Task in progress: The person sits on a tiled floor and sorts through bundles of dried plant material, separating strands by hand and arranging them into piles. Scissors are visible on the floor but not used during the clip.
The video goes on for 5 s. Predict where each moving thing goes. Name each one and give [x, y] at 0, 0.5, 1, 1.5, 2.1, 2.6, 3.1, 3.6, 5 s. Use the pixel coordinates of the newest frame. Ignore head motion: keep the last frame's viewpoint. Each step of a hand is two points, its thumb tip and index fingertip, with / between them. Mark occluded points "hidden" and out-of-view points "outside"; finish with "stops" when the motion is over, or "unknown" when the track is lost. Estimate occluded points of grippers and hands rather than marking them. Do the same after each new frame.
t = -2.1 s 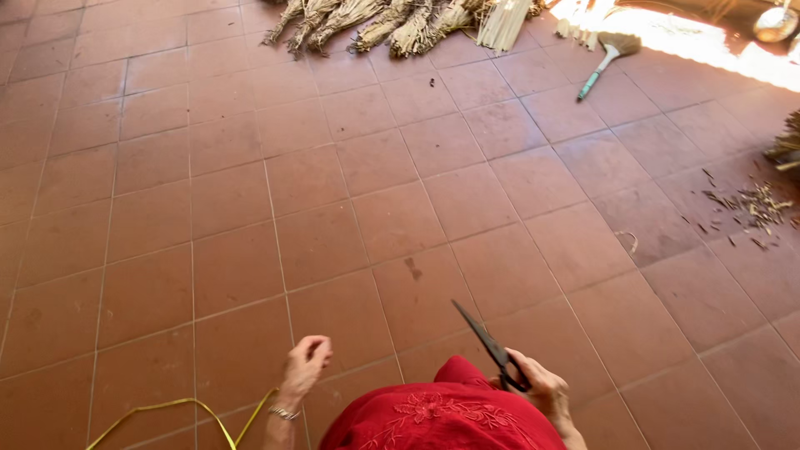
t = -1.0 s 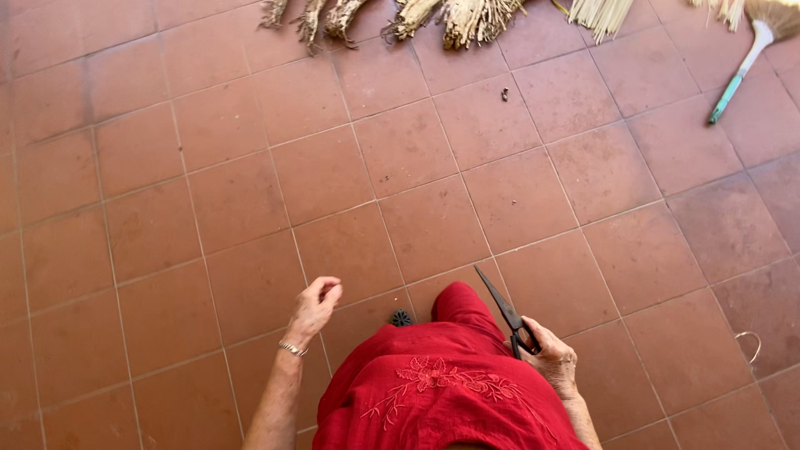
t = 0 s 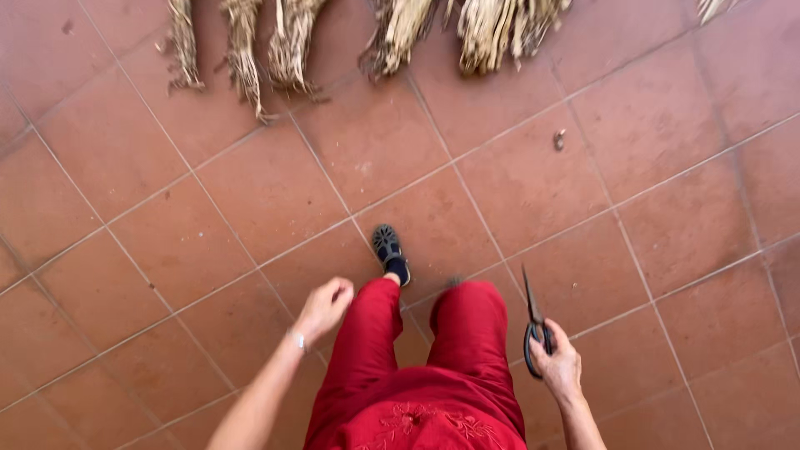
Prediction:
black-handled scissors: [534, 323] [531, 201] [530, 105] [551, 120] stops
fan-shaped bundle of dried stalks: [490, 31] [490, 31] [490, 31] [510, 41] [539, 65] [536, 50] [537, 47] [570, 73] [548, 23]
left hand: [349, 291]/[349, 288] [411, 151]/[411, 156] [527, 48]/outside [483, 53]/[482, 30] [510, 76]/[502, 39] [475, 67]/[486, 52] [446, 3]/outside [463, 81]/[490, 54] [511, 12]/[521, 2]
right hand: [530, 339]/[548, 321] [515, 243]/[532, 237] [501, 184]/[520, 178] [526, 167]/[537, 172] [533, 64]/[547, 63] [554, 106]/[566, 98] [587, 165]/[598, 169] [605, 85]/[614, 79] [585, 54]/[585, 34]

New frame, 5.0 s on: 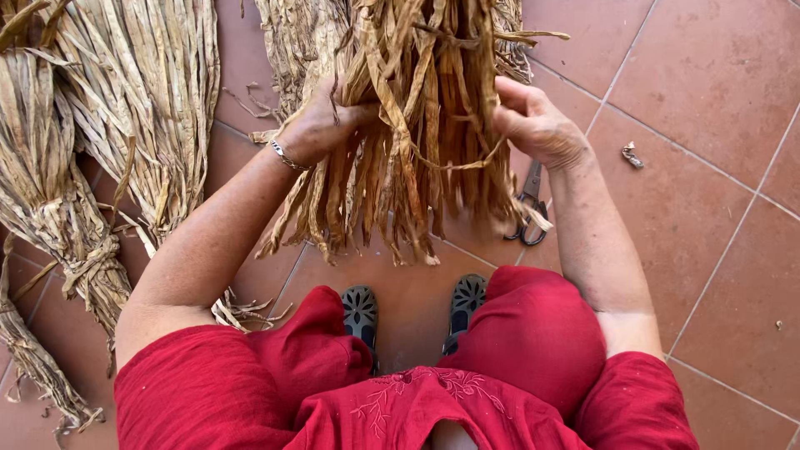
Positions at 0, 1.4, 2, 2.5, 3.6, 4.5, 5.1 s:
fan-shaped bundle of dried stalks: [419, 100] [417, 106] [544, 101] [719, 108] [725, 190] stops
fan-shaped bundle of dried stalks: [391, 61] [391, 61] [391, 61] [399, 89] [482, 101] [490, 97] [492, 121]
left hand: [372, 116]/[374, 97] [369, 88]/[368, 79] [399, 49]/[389, 7] [403, 88]/[369, 91] [426, 149]/[411, 124] [410, 162]/[415, 152] [436, 160]/[451, 143]
right hand: [489, 113]/[467, 85] [409, 199]/[423, 122] [545, 149]/[553, 135] [785, 141]/[799, 132] [460, 129]/[467, 98] [542, 125]/[543, 124] [475, 158]/[501, 124]

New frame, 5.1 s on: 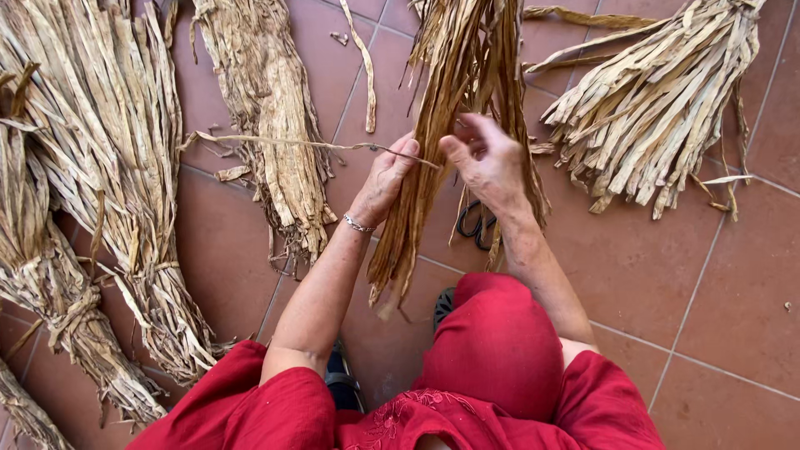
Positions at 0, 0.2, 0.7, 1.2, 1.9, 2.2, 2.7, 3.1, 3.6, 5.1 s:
fan-shaped bundle of dried stalks: [456, 94] [453, 98] [444, 108] [451, 84] [487, 118] [497, 113] [499, 125] [522, 108] [574, 133] [474, 153]
left hand: [413, 147]/[427, 133] [428, 157]/[433, 141] [436, 183]/[430, 157] [388, 153]/[385, 146] [446, 180]/[449, 182] [454, 183]/[448, 183] [452, 187]/[444, 159] [434, 174]/[433, 165] [470, 221]/[482, 195] [476, 195]/[482, 185]
right hand: [449, 138]/[471, 107] [434, 140]/[443, 111] [434, 151]/[436, 130] [504, 125]/[502, 122] [478, 154]/[471, 146] [472, 159]/[474, 141] [473, 152]/[482, 132] [520, 159]/[527, 149] [645, 95]/[710, 79] [504, 168]/[508, 137]

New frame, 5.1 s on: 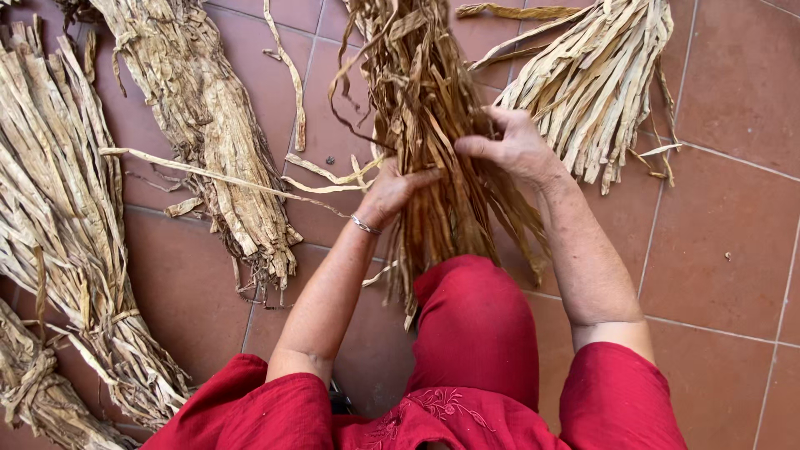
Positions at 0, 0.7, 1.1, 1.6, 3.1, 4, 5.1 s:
fan-shaped bundle of dried stalks: [431, 131] [345, 151] [379, 105] [647, 65] [657, 174] stops
long tied bundle of tan stalks: [206, 125] [206, 125] [206, 125] [206, 125] [206, 125] [206, 125] [250, 70]
left hand: [436, 175]/[441, 165] [323, 136]/[319, 131] [350, 133]/[345, 105] [308, 142]/[312, 134] [231, 122]/[167, 113] [203, 75]/[184, 70] [206, 94]/[213, 108]
right hand: [462, 143]/[462, 114] [425, 228]/[423, 144] [439, 214]/[444, 195] [671, 49]/[701, 47] [436, 116]/[437, 102] [223, 113]/[259, 77] [301, 102]/[303, 111]

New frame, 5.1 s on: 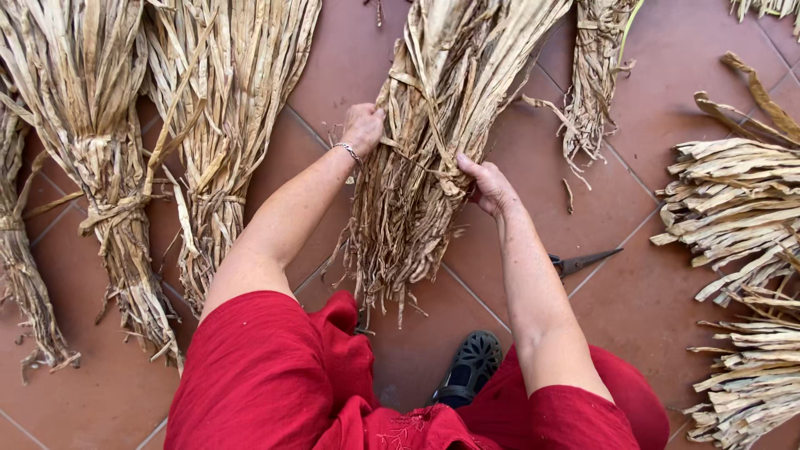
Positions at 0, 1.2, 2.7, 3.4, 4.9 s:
long tied bundle of tan stalks: [469, 119] [482, 168] [688, 216] [740, 364] [722, 149]
slim tied bundle of pale stalks: [406, 138] [381, 248] stops
left hand: [383, 107]/[380, 119] [387, 82]/[419, 77] [437, 252]/[455, 193] [553, 240]/[556, 150] [487, 122]/[494, 58]
right hand: [463, 155]/[454, 162] [541, 94]/[578, 74] [693, 74]/[681, 51] [770, 94]/[732, 57] [511, 45]/outside

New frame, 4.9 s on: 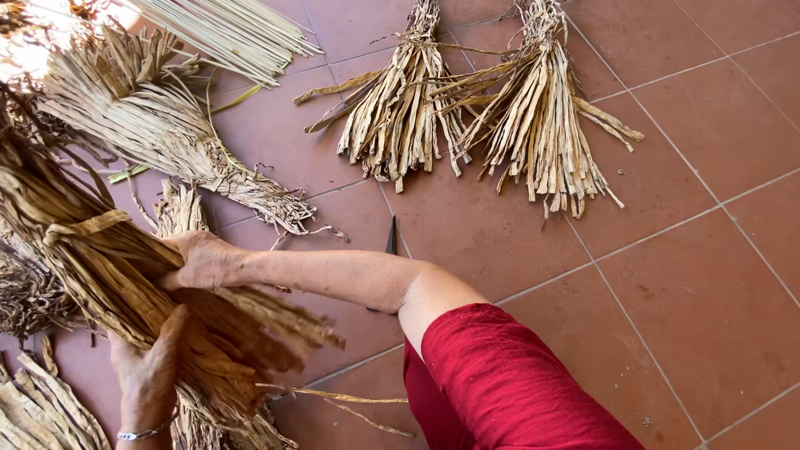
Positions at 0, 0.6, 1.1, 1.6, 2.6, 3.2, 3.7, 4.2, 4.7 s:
long tied bundle of tan stalks: [106, 269] [150, 258] [187, 311] [212, 345] [214, 333] [219, 319] [256, 262] [369, 193] [376, 162]
slim tied bundle of pale stalks: [225, 438] [225, 438] [225, 438] [225, 438] [225, 438] [225, 438] [225, 438] [236, 398] [247, 352]
left hand: [180, 321]/[154, 302] [166, 334]/[111, 305] [204, 320]/[183, 306] [210, 308]/[190, 290] [235, 305]/[231, 300] [209, 343]/[209, 333] [196, 354]/[173, 351] [258, 425]/[218, 432] [264, 375]/[242, 377]
right hand: [163, 286]/[143, 261] [199, 273]/[173, 238] [191, 295]/[187, 257] [234, 318]/[216, 301] [257, 298]/[243, 269] [266, 310]/[256, 296] [279, 242]/[288, 228] [368, 165]/[371, 166] [320, 254]/[314, 246]

